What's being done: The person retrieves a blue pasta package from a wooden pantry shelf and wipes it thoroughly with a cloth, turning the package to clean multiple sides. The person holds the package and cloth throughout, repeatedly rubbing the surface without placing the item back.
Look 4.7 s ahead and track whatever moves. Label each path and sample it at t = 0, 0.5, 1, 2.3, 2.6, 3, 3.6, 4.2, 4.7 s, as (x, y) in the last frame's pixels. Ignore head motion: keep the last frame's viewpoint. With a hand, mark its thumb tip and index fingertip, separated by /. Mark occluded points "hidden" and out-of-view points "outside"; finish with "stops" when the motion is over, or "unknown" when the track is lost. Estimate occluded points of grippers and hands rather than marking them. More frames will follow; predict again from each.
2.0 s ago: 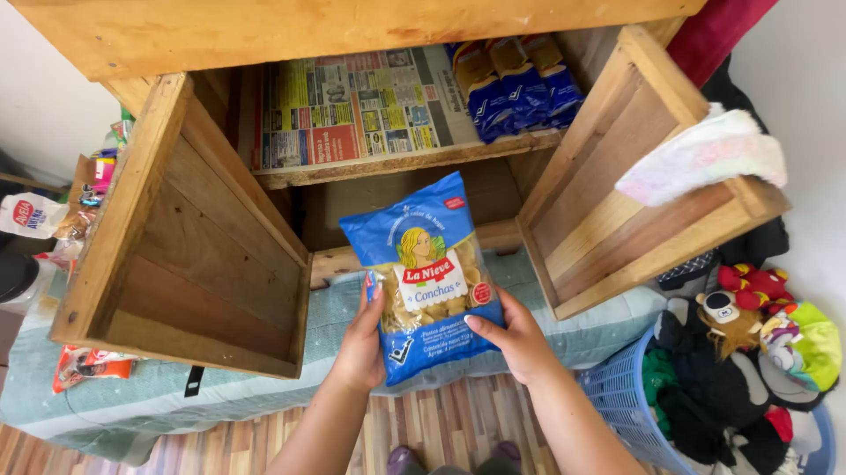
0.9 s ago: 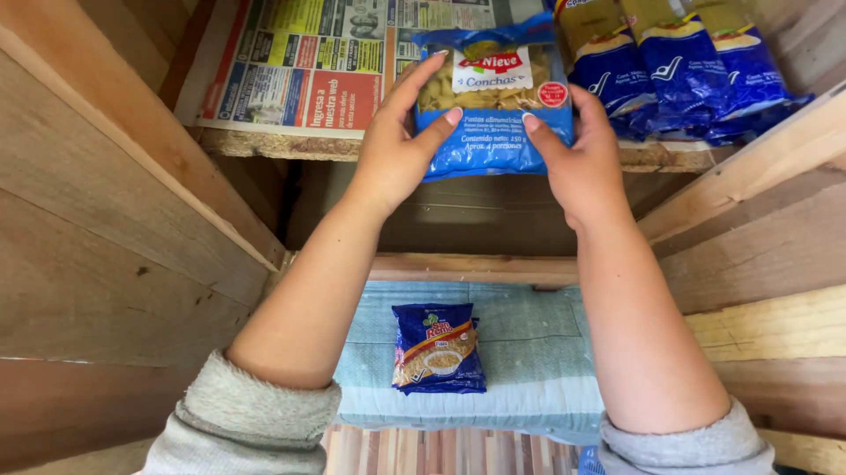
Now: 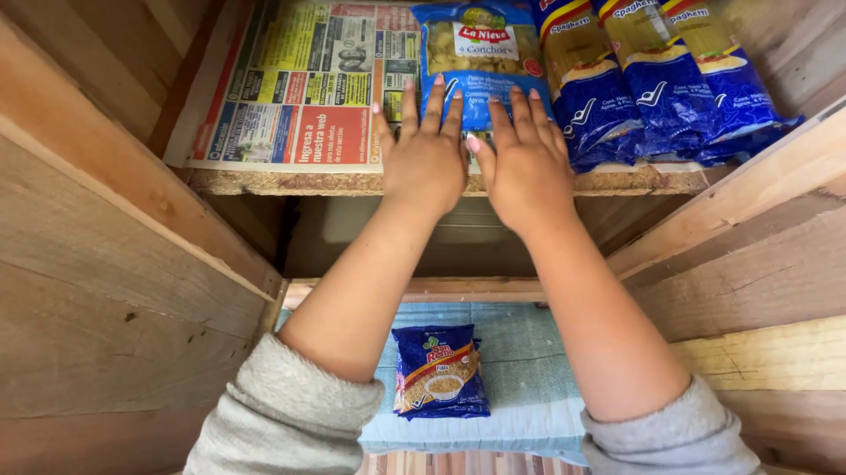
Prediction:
light blue La Nieve shell pasta bag: (481, 59) (480, 32) (478, 68) (478, 68) (478, 68) (478, 68) (478, 68) (478, 68) hidden
dark blue San Remo pasta bag: (438, 371) (438, 371) (438, 371) (487, 427) outside outside outside outside outside
left hand: (463, 141)/(457, 93) (464, 128)/(447, 100) (442, 300)/(443, 268) outside/(413, 391) outside/(459, 439) outside/(509, 461) outside outside outside
right hand: (472, 138)/(494, 101) (472, 124)/(484, 92) (517, 299)/(513, 277) (540, 426)/(531, 397) outside/(557, 472) outside unknown

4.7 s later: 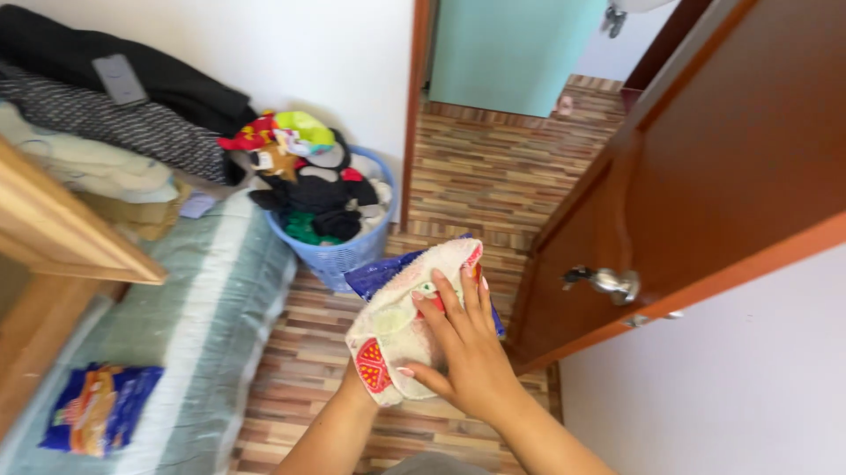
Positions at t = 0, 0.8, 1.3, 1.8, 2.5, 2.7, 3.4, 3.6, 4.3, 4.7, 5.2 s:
dark blue San Remo pasta bag: (416, 303) (504, 311) (461, 281) (448, 337) outside outside outside outside outside outside outside
white cloth with fruit print: (410, 321) (532, 325) (470, 299) (468, 337) outside outside (566, 474) outside outside outside outside
left hand: (404, 323)/(406, 304) (455, 310)/(484, 294) (410, 290)/(453, 273) (393, 346)/(432, 312) outside/(508, 409) outside/(493, 424) outside/(469, 444) outside/(470, 442) outside/(458, 450) outside/(426, 443) outside/(452, 438)
right hand: (402, 370)/(415, 299) (533, 333)/(526, 306) (446, 337)/(444, 291) (454, 371)/(429, 337) outside outside (556, 458)/(534, 417) outside outside outside outside

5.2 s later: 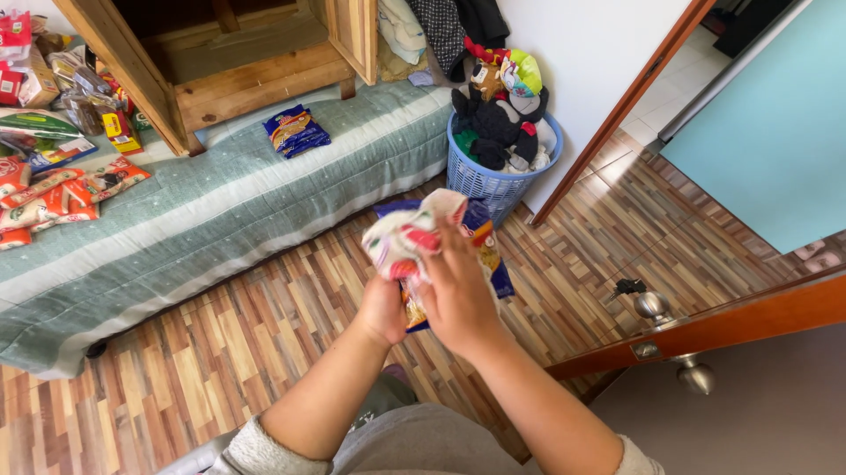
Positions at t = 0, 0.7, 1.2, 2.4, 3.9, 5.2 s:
dark blue San Remo pasta bag: (443, 261) (446, 259) (450, 270) (436, 266) (450, 288) (449, 286)
white cloth with fruit print: (415, 240) (415, 250) (419, 250) (486, 280) (464, 258) (471, 256)
left hand: (405, 244)/(439, 250) (399, 237)/(440, 245) (408, 247)/(432, 257) (387, 243)/(430, 252) (415, 267)/(428, 254) (424, 273)/(440, 254)
right hand: (417, 270)/(407, 235) (408, 287)/(401, 248) (414, 291)/(409, 253) (489, 252)/(486, 230) (462, 280)/(462, 247) (455, 273)/(444, 250)

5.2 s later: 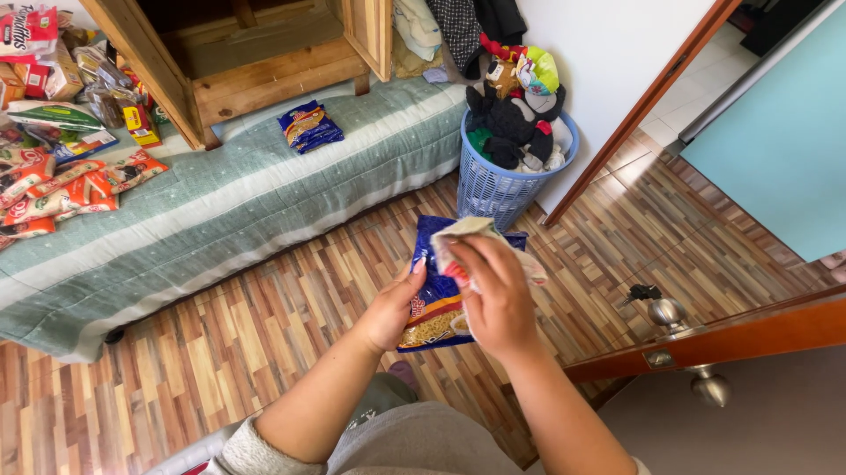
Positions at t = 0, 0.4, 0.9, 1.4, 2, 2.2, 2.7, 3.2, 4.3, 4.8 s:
dark blue San Remo pasta bag: (456, 282) (454, 280) (433, 261) (449, 271) (442, 276) (441, 273) (490, 239) (427, 254) (432, 282) (436, 269)
white cloth with fruit print: (478, 253) (495, 252) (439, 290) (459, 267) (493, 309) (494, 343) (515, 308) (429, 326) (466, 299) (449, 270)
left hand: (431, 269)/(448, 251) (416, 267)/(432, 252) (379, 246)/(420, 272) (399, 254)/(428, 254) (397, 261)/(418, 248) (388, 259)/(409, 246) (424, 263)/(401, 215) (380, 258)/(433, 253) (386, 263)/(431, 266) (387, 247)/(431, 249)
right hand: (462, 270)/(451, 247) (490, 255)/(484, 235) (420, 327)/(409, 291) (412, 309)/(407, 266) (499, 269)/(504, 250) (509, 267)/(479, 269) (495, 278)/(518, 260) (413, 342)/(419, 293) (468, 295)/(463, 254) (416, 327)/(400, 287)

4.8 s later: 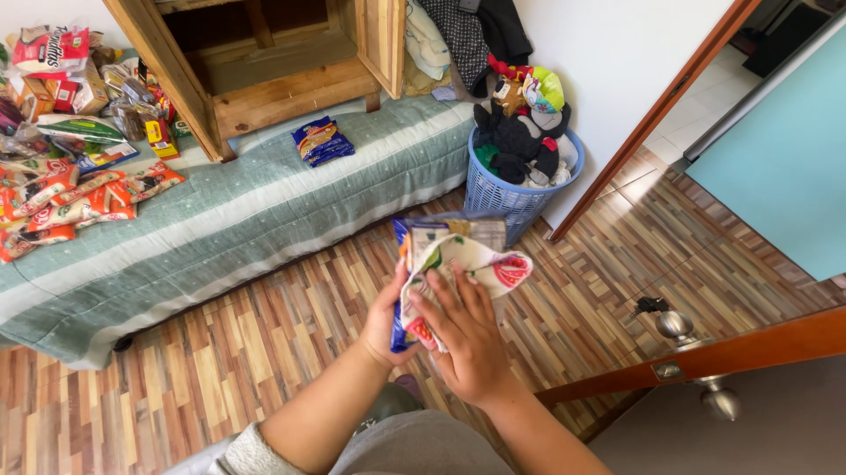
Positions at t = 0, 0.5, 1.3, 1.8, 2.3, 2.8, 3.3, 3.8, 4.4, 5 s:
dark blue San Remo pasta bag: (447, 280) (450, 296) (436, 283) (450, 283) (435, 269) (421, 261) (413, 259) (400, 256) (442, 274) (433, 280)
white cloth with fruit print: (460, 280) (479, 281) (468, 281) (461, 295) (445, 294) (466, 293) (466, 293) (502, 309) (460, 292) (475, 299)
left hand: (400, 257)/(442, 260) (415, 279)/(451, 286) (392, 271)/(432, 264) (376, 264)/(458, 264) (359, 254)/(441, 260) (346, 253)/(422, 245) (339, 252)/(409, 237) (321, 242)/(388, 230) (365, 263)/(436, 268) (367, 279)/(421, 259)
right hand: (427, 335)/(412, 296) (449, 300)/(438, 250) (461, 285)/(457, 241) (421, 328)/(409, 284) (410, 354)/(385, 320) (421, 335)/(405, 318) (428, 331)/(410, 318) (511, 307)/(491, 295) (406, 332)/(396, 290) (439, 313)/(448, 269)

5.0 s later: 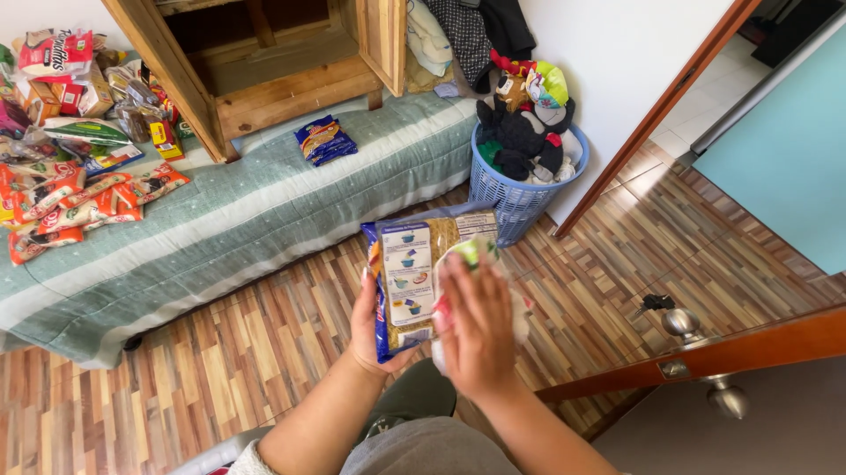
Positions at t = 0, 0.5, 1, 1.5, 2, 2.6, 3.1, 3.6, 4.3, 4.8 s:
dark blue San Remo pasta bag: (434, 277) (441, 302) (443, 298) (455, 298) (452, 306) (445, 313) (439, 314) (438, 314) (424, 325) (430, 323)
white cloth with fruit print: (476, 297) (471, 305) (487, 332) (496, 330) (501, 336) (494, 339) (487, 340) stops
left hand: (367, 277)/(422, 257) (395, 289)/(439, 284) (381, 289)/(423, 284) (399, 261)/(400, 252) (396, 264)/(394, 264) (410, 271)/(403, 261) (395, 253)/(385, 278) (428, 269)/(421, 268) (422, 267)/(404, 286) (442, 284)/(443, 263)
right hand: (440, 311)/(448, 267) (455, 283)/(455, 243) (474, 279)/(489, 254) (478, 286)/(497, 266) (480, 293)/(500, 270) (472, 302)/(490, 276) (465, 304)/(484, 275) (460, 301)/(481, 271) (454, 313)/(473, 280) (457, 313)/(478, 280)

